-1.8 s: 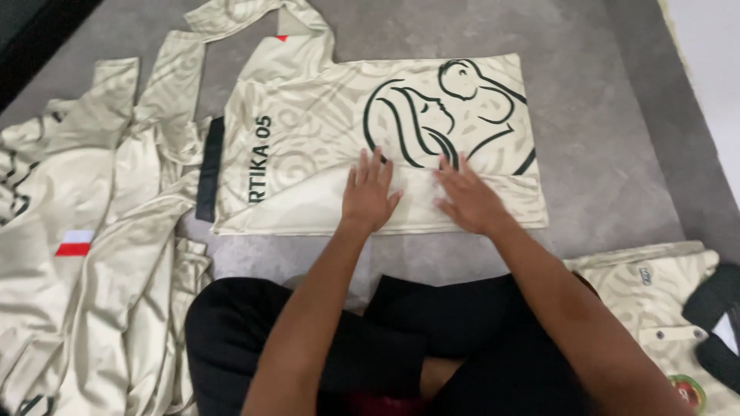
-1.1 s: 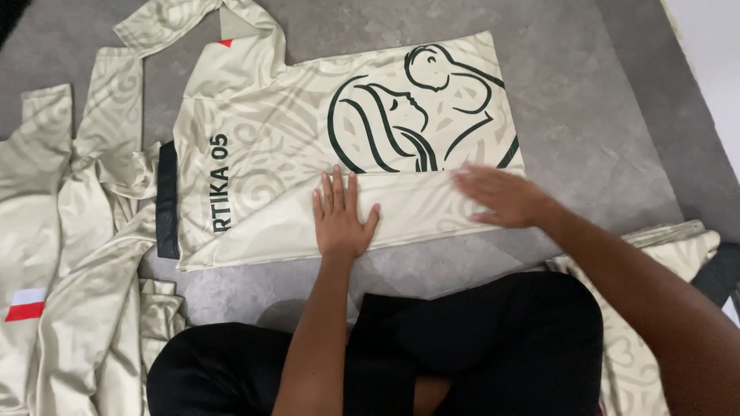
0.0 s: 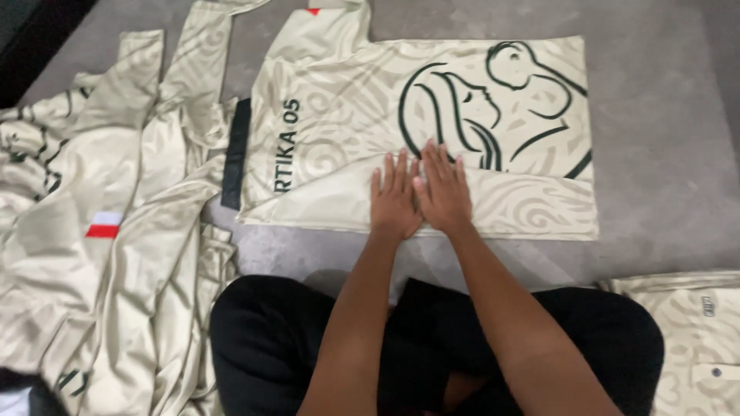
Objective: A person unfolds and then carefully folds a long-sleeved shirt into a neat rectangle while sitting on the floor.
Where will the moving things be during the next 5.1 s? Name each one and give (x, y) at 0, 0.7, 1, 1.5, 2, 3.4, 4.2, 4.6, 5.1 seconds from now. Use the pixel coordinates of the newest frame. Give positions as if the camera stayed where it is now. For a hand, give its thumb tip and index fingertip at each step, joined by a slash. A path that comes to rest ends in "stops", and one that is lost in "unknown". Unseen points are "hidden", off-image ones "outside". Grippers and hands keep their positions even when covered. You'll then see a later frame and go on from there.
left hand: (423, 199)/(413, 163) (289, 217)/(294, 185) (282, 198)/(260, 191) (252, 223)/(234, 218) (236, 199)/(238, 215) (240, 196)/(221, 187) (302, 199)/(288, 194) (301, 220)/(290, 223) (371, 200)/(373, 170)

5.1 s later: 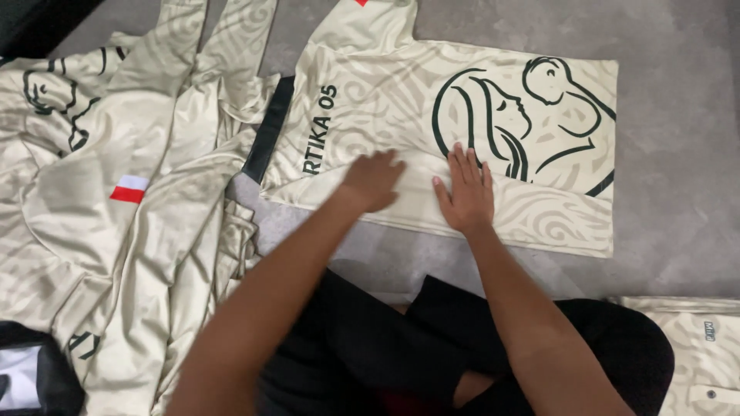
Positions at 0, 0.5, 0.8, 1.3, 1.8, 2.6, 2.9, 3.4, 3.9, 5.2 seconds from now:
cream long-sleeved shirt with black line drawing: (437, 139) (437, 139) (437, 139) (437, 139) (437, 139) (437, 139) (437, 139) (435, 146) (435, 155) (451, 178)
left hand: (394, 195)/(400, 166) (438, 186)/(441, 156) (440, 187)/(444, 155) (438, 187)/(442, 158) (437, 188)/(440, 159) (422, 174)/(415, 171) (394, 227)/(384, 211) (392, 244)/(381, 218) (357, 233)/(355, 219) (354, 253)/(356, 250)
right hand: (435, 181)/(450, 155) (441, 183)/(451, 153) (440, 183)/(451, 155) (559, 230)/(559, 194) (518, 215)/(522, 176) (470, 274)/(475, 235) (474, 274)/(474, 238) (467, 274)/(468, 240) (480, 259)/(479, 245) (496, 277)/(500, 275)

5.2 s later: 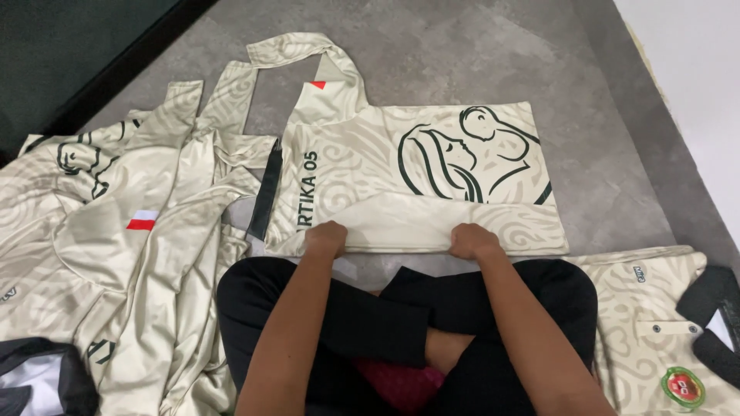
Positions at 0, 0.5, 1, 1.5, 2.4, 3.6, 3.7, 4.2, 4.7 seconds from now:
cream long-sleeved shirt with black line drawing: (405, 177) (401, 181) (402, 192) (401, 200) (411, 210) (403, 209) (403, 211) stops
left hand: (334, 245)/(336, 244) (336, 267)/(336, 249) (356, 148)/(360, 141) (352, 113)/(355, 107) (367, 193)/(357, 189) (355, 192)/(347, 200) (358, 212)/(342, 217) (348, 236)/(351, 227) (342, 182)/(338, 165)
right hand: (454, 250)/(458, 250) (444, 251)/(455, 243) (473, 155)/(476, 150) (507, 126)/(501, 117) (524, 197)/(527, 193) stops

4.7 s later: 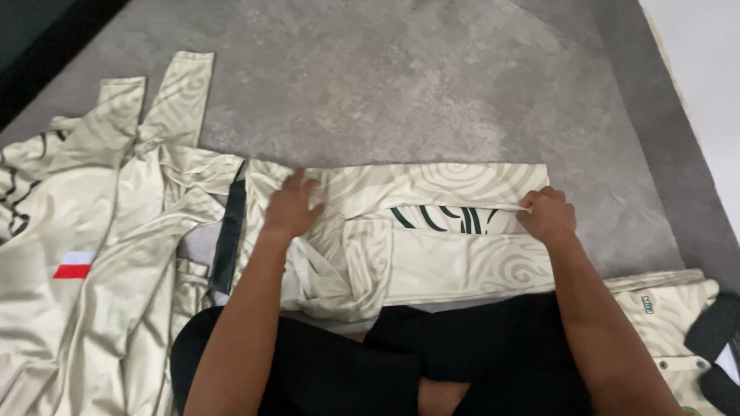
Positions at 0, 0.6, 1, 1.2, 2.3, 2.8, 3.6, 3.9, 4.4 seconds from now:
left hand: (322, 207)/(316, 184) (311, 181)/(291, 166) (306, 175)/(275, 159) (319, 183)/(305, 158) (355, 217)/(349, 216) (293, 181)/(275, 164) (300, 176)/(286, 168) (317, 231)/(315, 229) (296, 254)/(298, 240)
right hand: (523, 214)/(527, 211) (512, 186)/(523, 165) (520, 179)/(537, 163) (526, 180)/(546, 163) (561, 201)/(566, 194) (529, 189)/(543, 165) (480, 188)/(489, 161) (394, 267)/(371, 255) (417, 294)/(429, 281)

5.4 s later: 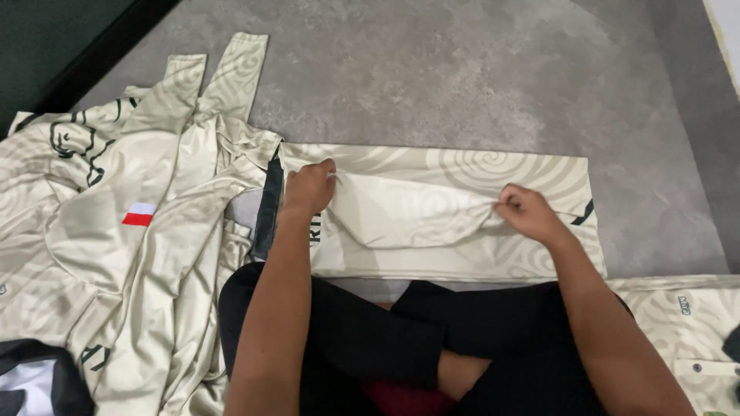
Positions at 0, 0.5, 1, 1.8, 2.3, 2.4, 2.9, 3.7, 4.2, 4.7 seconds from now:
cream long-sleeved shirt with black line drawing: (434, 214) (431, 207) (424, 200) (424, 198) (426, 194) (425, 193) (425, 194) (427, 190) (426, 179) (426, 179)
left hand: (330, 180)/(333, 175) (304, 163)/(310, 156) (303, 147)/(296, 142) (288, 149)/(284, 140) (286, 146)/(292, 145) (285, 146)/(290, 147) (288, 146)/(281, 142) (291, 144)/(276, 139) (307, 137)/(292, 129) (380, 167)/(366, 146)
right hand: (497, 212)/(502, 208) (532, 185)/(539, 183) (551, 164)/(560, 149) (559, 165)/(549, 165) (552, 167)/(544, 162) (555, 166)/(546, 159) (564, 173)/(553, 168) (568, 172)/(560, 164) (532, 155)/(541, 136) (455, 179)/(464, 153)

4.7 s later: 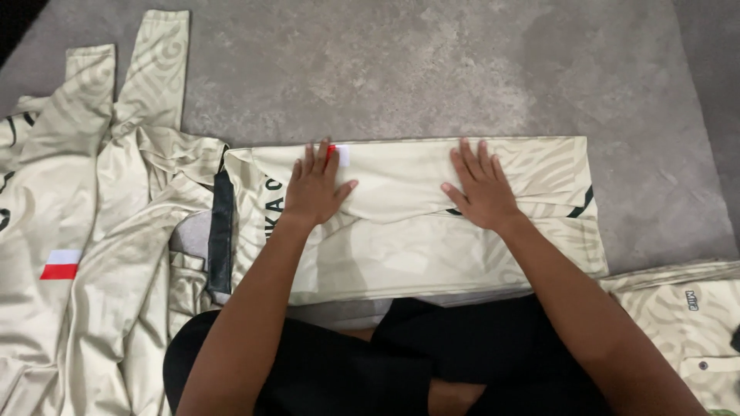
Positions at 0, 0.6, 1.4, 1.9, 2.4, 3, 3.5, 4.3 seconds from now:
left hand: (355, 182)/(335, 154) (325, 174)/(293, 147) (332, 175)/(299, 150) (332, 173)/(300, 147) (326, 155)/(292, 132) (325, 154)/(294, 130) (326, 155)/(296, 132) (318, 163)/(291, 133)
right hand: (445, 187)/(453, 152) (473, 178)/(480, 148) (473, 186)/(478, 152) (535, 165)/(553, 139) (538, 133)/(551, 110) (385, 191)/(381, 157) (531, 134)/(547, 114) (301, 177)/(305, 143)

